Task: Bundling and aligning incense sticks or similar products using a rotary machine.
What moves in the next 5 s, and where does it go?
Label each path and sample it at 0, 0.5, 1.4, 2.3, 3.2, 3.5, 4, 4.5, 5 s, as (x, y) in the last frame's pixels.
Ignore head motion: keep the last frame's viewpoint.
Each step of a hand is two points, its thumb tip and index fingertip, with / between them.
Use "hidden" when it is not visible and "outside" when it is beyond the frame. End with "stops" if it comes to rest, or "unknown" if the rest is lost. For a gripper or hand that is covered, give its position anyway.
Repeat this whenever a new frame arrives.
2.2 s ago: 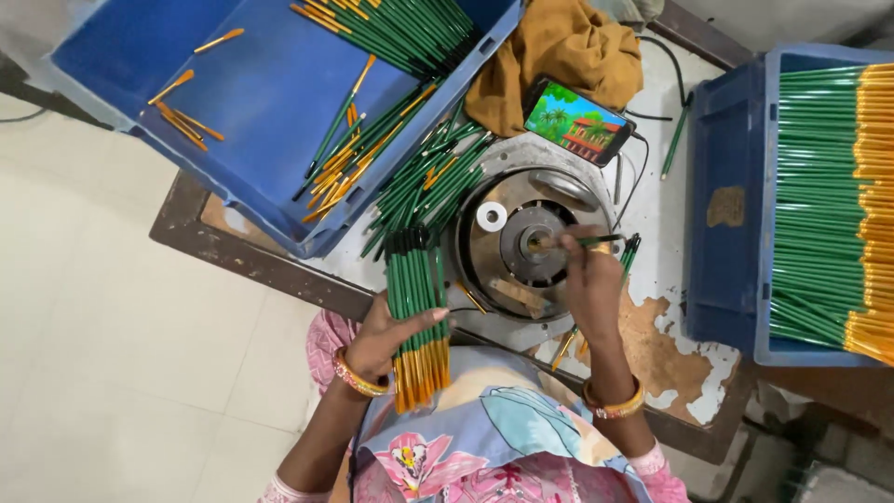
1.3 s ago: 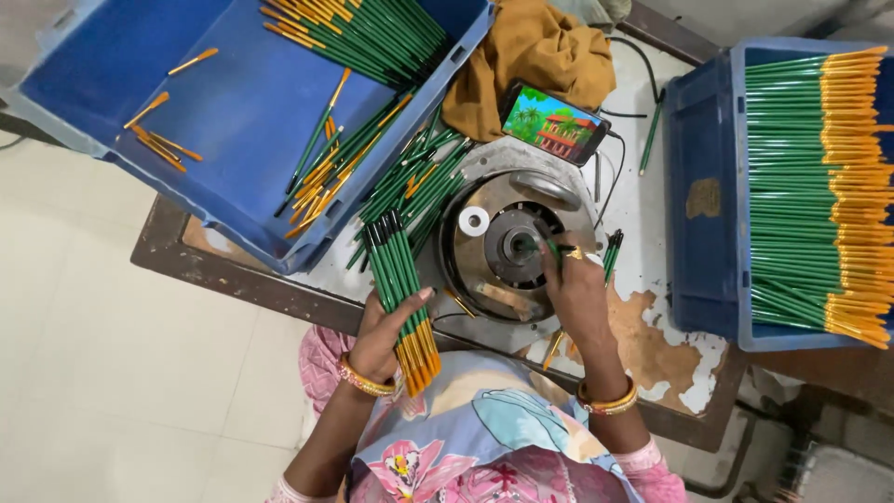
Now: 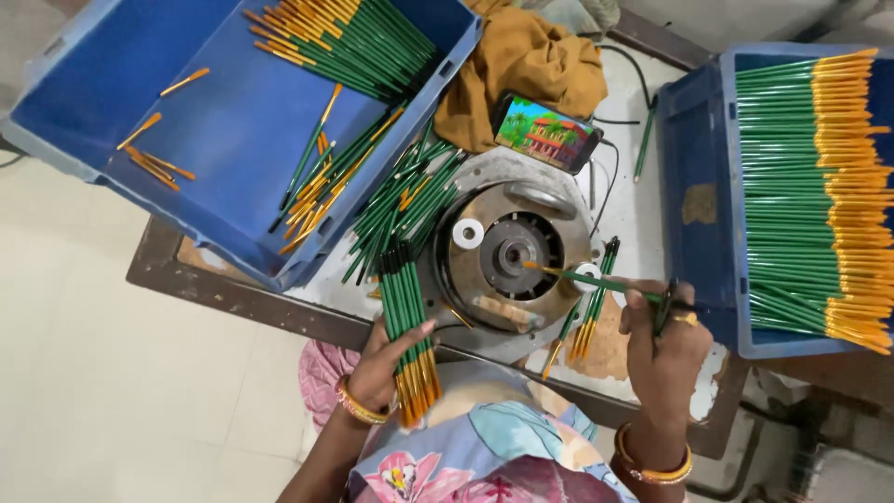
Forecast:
small bunch of green paintbrushes with gold tips: (650, 298) (542, 272) (645, 280) (536, 271) (536, 275) (542, 273) (535, 311) (612, 299) (537, 276)
left hand: (425, 327)/(418, 305) (420, 329)/(409, 317) (423, 337)/(417, 311) (418, 334)/(416, 324) (432, 327)/(424, 311) (414, 316)/(406, 303) (445, 356)/(441, 338) (433, 340)/(427, 332) (415, 321)/(404, 305)
right hand: (638, 290)/(638, 290) (538, 280)/(541, 263) (616, 279)/(615, 279) (534, 279)/(540, 262) (543, 283)/(548, 258) (538, 285)/(542, 266) (512, 309)/(520, 293) (590, 291)/(597, 285) (529, 286)/(539, 266)

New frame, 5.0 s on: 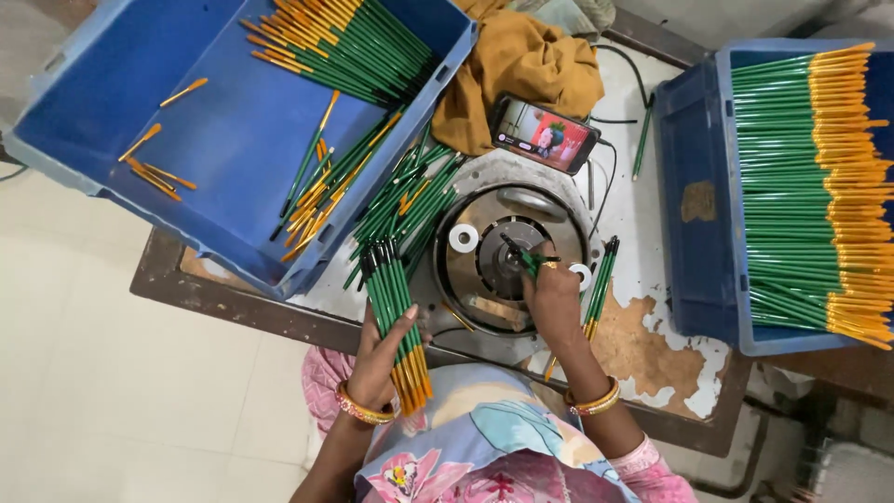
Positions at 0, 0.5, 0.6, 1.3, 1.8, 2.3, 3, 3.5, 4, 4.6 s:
bundle of green paintbrushes with gold tips: (394, 321) (421, 335) (439, 330) (408, 329) (409, 339) (402, 330) (410, 336) (410, 330) (410, 326) (420, 330)
small bunch of green paintbrushes with gold tips: (532, 263) (510, 312) (500, 327) (533, 263) (561, 273) (563, 269) (528, 254) (589, 303) (528, 263) (516, 303)
left hand: (411, 313)/(401, 298) (447, 349)/(440, 327) (459, 359)/(457, 323) (426, 322)/(421, 310) (434, 339)/(432, 329) (423, 322)/(417, 312) (430, 331)/(428, 318) (435, 326)/(427, 309) (431, 324)/(428, 307) (445, 346)/(438, 331)
right hand: (524, 273)/(533, 253) (499, 310)/(513, 279) (486, 337)/(493, 303) (536, 278)/(541, 247) (541, 269)/(540, 261) (561, 278)/(564, 256) (529, 267)/(536, 238) (554, 298)/(556, 287) (532, 278)/(542, 249) (494, 312)/(512, 282)

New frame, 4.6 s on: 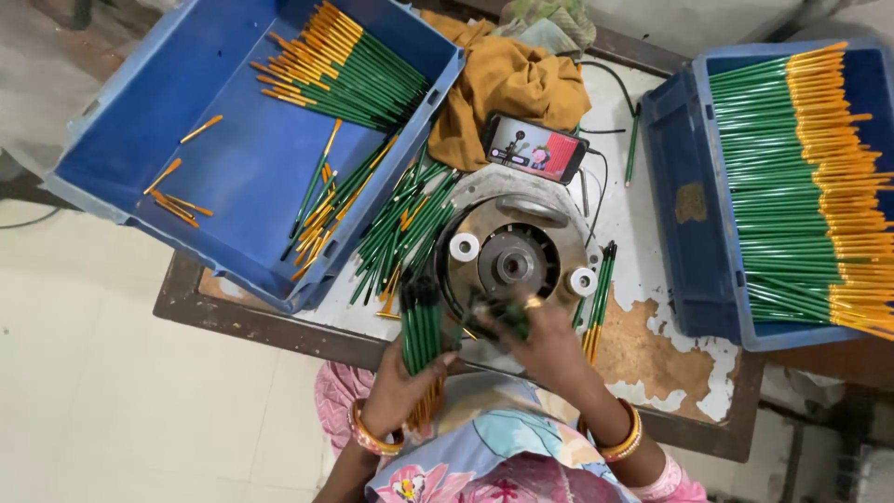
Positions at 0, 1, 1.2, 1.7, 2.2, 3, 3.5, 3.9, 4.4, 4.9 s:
bundle of green paintbrushes with gold tips: (422, 347) (405, 345) (409, 353) (413, 342) (413, 345) (450, 313) (423, 306) (425, 294) (452, 313) (423, 303)
small bunch of green paintbrushes with gold tips: (511, 316) (524, 280) (524, 274) (574, 304) (524, 276) (522, 319) (536, 283) (523, 272) (528, 318) (536, 270)
left hand: (446, 361)/(439, 347) (418, 334)/(412, 321) (428, 346)/(428, 341) (438, 338)/(433, 325) (428, 337)/(426, 321) (470, 340)/(465, 304) (439, 310)/(431, 299) (442, 316)/(436, 302) (465, 336)/(456, 305) (442, 323)/(438, 309)
right hand: (490, 325)/(507, 295) (525, 292)/(536, 265) (527, 289)/(533, 265) (529, 315)/(535, 298) (529, 292)/(536, 258) (496, 329)/(502, 309) (538, 300)/(545, 255) (526, 283)/(535, 257) (507, 329)/(518, 316) (541, 282)/(546, 249)

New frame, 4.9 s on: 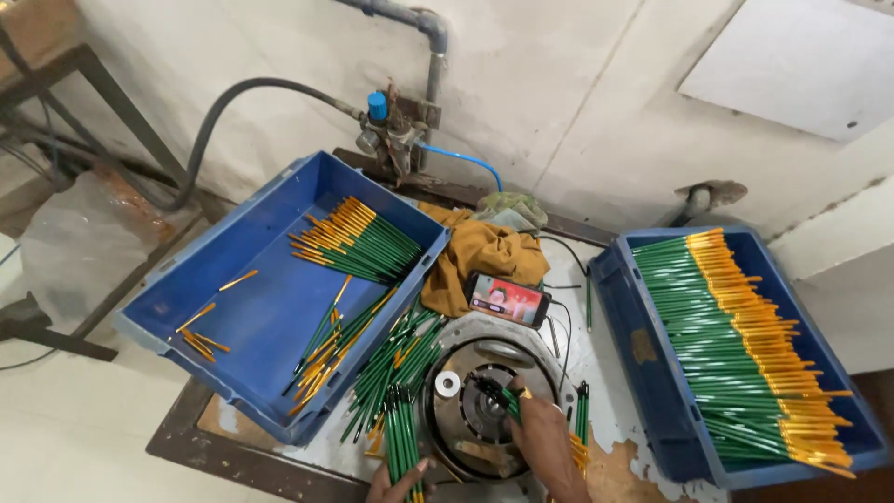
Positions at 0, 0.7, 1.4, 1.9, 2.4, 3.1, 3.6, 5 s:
bundle of green paintbrushes with gold tips: (402, 442) (413, 446) (407, 447) (410, 446) (416, 445) (402, 440) (423, 450) (417, 452)
small bunch of green paintbrushes with gold tips: (508, 402) (507, 422) (514, 404) (511, 397) (542, 427) (507, 407) (494, 438) (490, 434)
left hand: (421, 463)/(417, 449) (434, 472)/(428, 451) (424, 465)/(422, 449) (424, 459)/(420, 442) (436, 464)/(435, 453) (417, 451)/(402, 435) (443, 471)/(432, 444) (437, 473)/(422, 448)
right hand: (513, 414)/(517, 382) (482, 422)/(499, 401) (515, 417)/(520, 382) (510, 412)/(521, 399) (515, 431)/(529, 428) (508, 419)/(519, 385) (471, 445)/(480, 419) (466, 440)/(476, 418)

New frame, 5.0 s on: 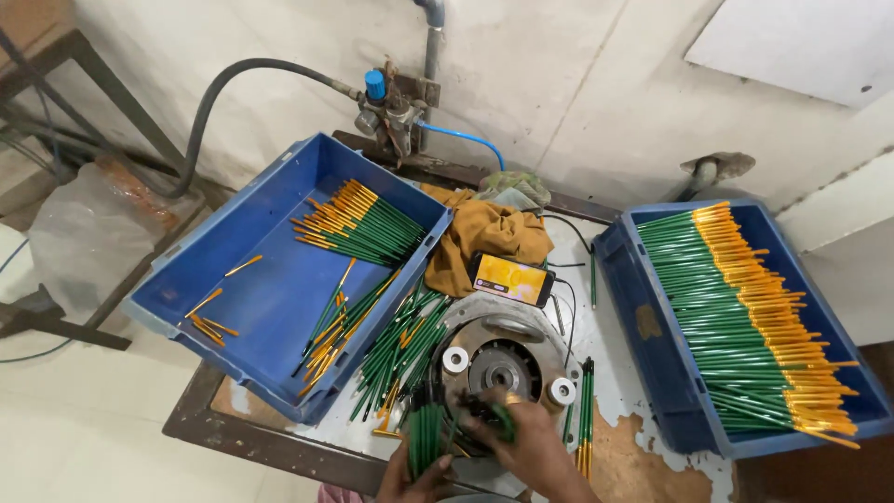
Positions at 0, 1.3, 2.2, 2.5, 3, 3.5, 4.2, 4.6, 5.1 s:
bundle of green paintbrushes with gold tips: (426, 436) (418, 438) (416, 433) (414, 438) (413, 459) (439, 455) (457, 461) (455, 468) (362, 432)
small bunch of green paintbrushes with gold tips: (494, 416) (520, 386) (520, 401) (514, 398) (543, 429) (533, 435) (520, 436) (518, 441) (648, 399)
left hand: (447, 455)/(431, 432) (427, 451)/(430, 441) (430, 447)/(428, 439) (429, 443)/(430, 432) (435, 451)/(439, 445) (462, 463)/(468, 452) (484, 485)/(480, 471) (480, 486)/(477, 474) (384, 430)/(387, 445)
right hand: (471, 423)/(480, 400) (514, 397)/(524, 371) (515, 415)/(524, 368) (507, 406)/(520, 373) (512, 397)/(527, 407) (507, 415)/(507, 413) (510, 413)/(506, 402) (507, 418)/(507, 405) (646, 416)/(647, 385)

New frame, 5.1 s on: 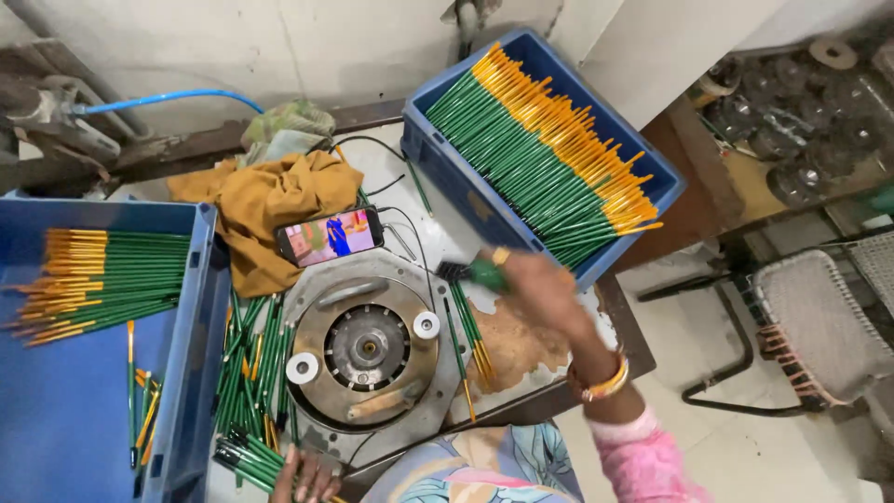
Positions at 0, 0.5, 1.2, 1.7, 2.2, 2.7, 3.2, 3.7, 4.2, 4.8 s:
bundle of green paintbrushes with gold tips: (265, 468) (279, 474) (29, 469) hidden hidden hidden hidden hidden hidden hidden
small bunch of green paintbrushes with gold tips: (486, 274) (566, 201) hidden hidden hidden hidden hidden hidden hidden hidden
thick bunch of green paintbrushes with gold tips: (101, 296) (101, 296) (101, 296) (97, 310) (123, 362) outside outside outside outside outside
single green brush handle: hidden hidden hidden hidden hidden hidden hidden hidden outside (159, 471)
left hand: (289, 447)/(299, 460) (283, 446)/(297, 452) (75, 420)/(48, 418) (126, 300)/(140, 258) (177, 310)/(138, 292) (44, 324)/outside outside outside outside outside
right hand: (492, 290)/(480, 263) (524, 219)/(515, 181) (573, 233)/(575, 227) unknown

